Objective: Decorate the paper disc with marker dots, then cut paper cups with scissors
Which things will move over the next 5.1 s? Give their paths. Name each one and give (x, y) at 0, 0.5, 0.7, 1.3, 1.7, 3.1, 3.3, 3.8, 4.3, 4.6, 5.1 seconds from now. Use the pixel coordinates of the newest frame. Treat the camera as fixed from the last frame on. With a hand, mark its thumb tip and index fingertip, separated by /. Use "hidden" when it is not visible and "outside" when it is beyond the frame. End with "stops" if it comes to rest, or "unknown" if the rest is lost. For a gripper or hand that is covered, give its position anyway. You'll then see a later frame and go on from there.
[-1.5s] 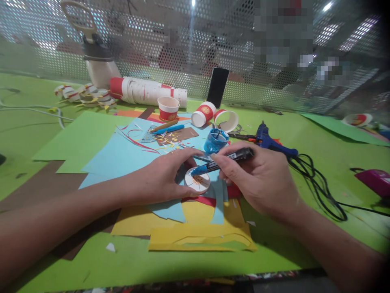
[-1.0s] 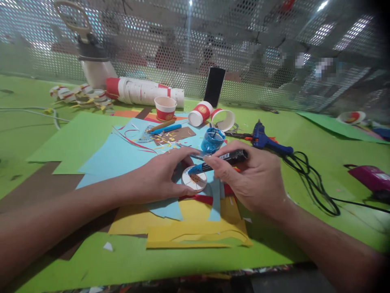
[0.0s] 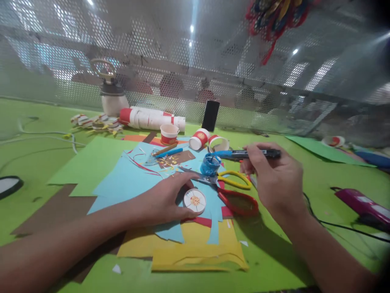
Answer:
black marker with blue paint-coated tip: (245, 154) (223, 150) (219, 155) (243, 145) (232, 157) (214, 182) (213, 182) (212, 183) (212, 182) (212, 182) (217, 180)
right hand: (249, 148)/(249, 151) (220, 146)/(222, 151) (214, 155)/(215, 159) (250, 134)/(248, 146) (238, 140)/(240, 157) (211, 177)/(212, 182) (211, 177)/(213, 183) (209, 178)/(212, 183) (209, 178)/(212, 184) (207, 176)/(211, 184) (214, 175)/(217, 183)

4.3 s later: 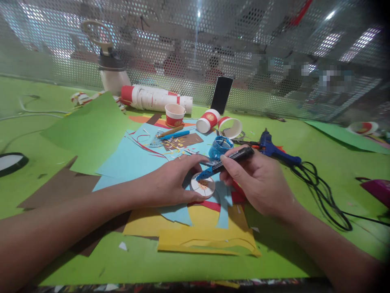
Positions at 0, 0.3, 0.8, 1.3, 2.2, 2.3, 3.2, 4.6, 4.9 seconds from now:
black marker with blue paint-coated tip: (225, 164) (224, 163) (231, 161) (227, 164) (225, 172) (225, 172) (234, 165) (227, 167) (239, 161)
right hand: (221, 159)/(224, 165) (219, 157)/(223, 165) (227, 155)/(231, 165) (223, 159)/(226, 167) (220, 173)/(219, 172) (221, 172)/(219, 172) (228, 161)/(230, 166) (220, 164)/(227, 171) (232, 158)/(236, 164)

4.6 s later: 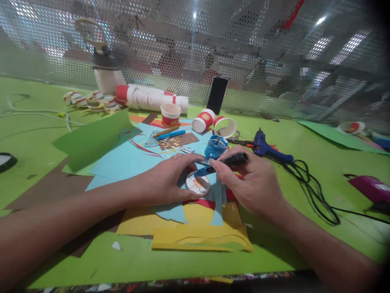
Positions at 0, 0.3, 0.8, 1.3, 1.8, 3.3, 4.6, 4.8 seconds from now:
black marker with blue paint-coated tip: (220, 165) (231, 159) (226, 165) (223, 166) (222, 167) (223, 166) (220, 165) (220, 166)
right hand: (214, 162)/(221, 169) (225, 156)/(229, 161) (218, 160)/(226, 170) (218, 161)/(222, 169) (215, 162)/(219, 168) (217, 161)/(224, 170) (212, 164)/(216, 168) (211, 163)/(219, 171)

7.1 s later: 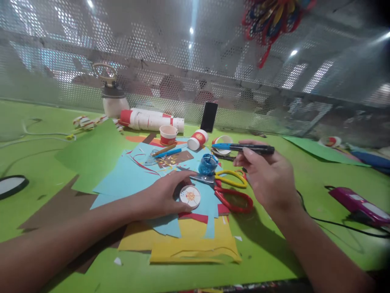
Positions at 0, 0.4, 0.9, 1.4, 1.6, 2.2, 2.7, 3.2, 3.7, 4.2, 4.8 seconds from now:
black marker with blue paint-coated tip: (243, 148) (226, 154) (218, 152) (217, 154) (216, 154) (234, 158) (213, 174) (208, 180) (207, 181) (207, 182) (206, 185)
right hand: (245, 150)/(242, 144) (224, 149)/(224, 152) (215, 151)/(215, 154) (213, 153)/(214, 155) (214, 153)/(214, 154) (238, 148)/(240, 156) (213, 166)/(214, 170) (205, 175)/(208, 177) (203, 178)/(206, 180) (203, 178)/(205, 180) (201, 184)/(203, 185)

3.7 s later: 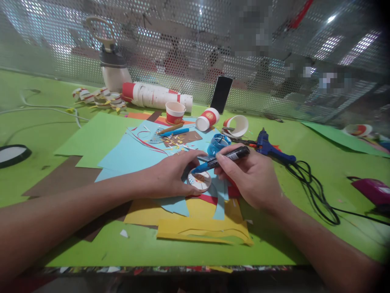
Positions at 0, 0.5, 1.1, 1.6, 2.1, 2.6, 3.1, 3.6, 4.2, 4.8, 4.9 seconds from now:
right hand: (217, 156)/(220, 159) (216, 157)/(218, 160) (214, 162)/(216, 164) (213, 162)/(216, 166) (221, 155)/(224, 161) (217, 160)/(219, 163) (215, 159)/(219, 165) (211, 161)/(222, 169) (220, 156)/(231, 169) (215, 160)/(223, 167) (215, 160)/(223, 167)

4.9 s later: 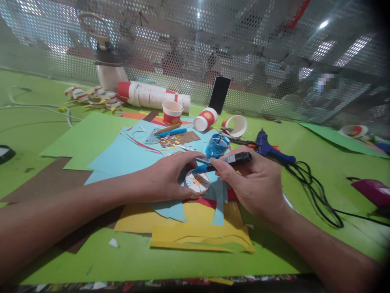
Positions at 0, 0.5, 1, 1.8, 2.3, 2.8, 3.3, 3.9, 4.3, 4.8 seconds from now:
black marker with blue paint-coated tip: (222, 164) (221, 167) (239, 159) (226, 163) (224, 164) (224, 169) (241, 162) (227, 167) (222, 169) (222, 170)
right hand: (213, 161)/(222, 169) (213, 161)/(226, 174) (232, 152)/(241, 170) (218, 157)/(220, 162) (217, 159)/(218, 165) (209, 166)/(219, 174) (233, 151)/(235, 162) (218, 161)/(218, 168) (213, 164)/(214, 170) (213, 165)/(214, 170)

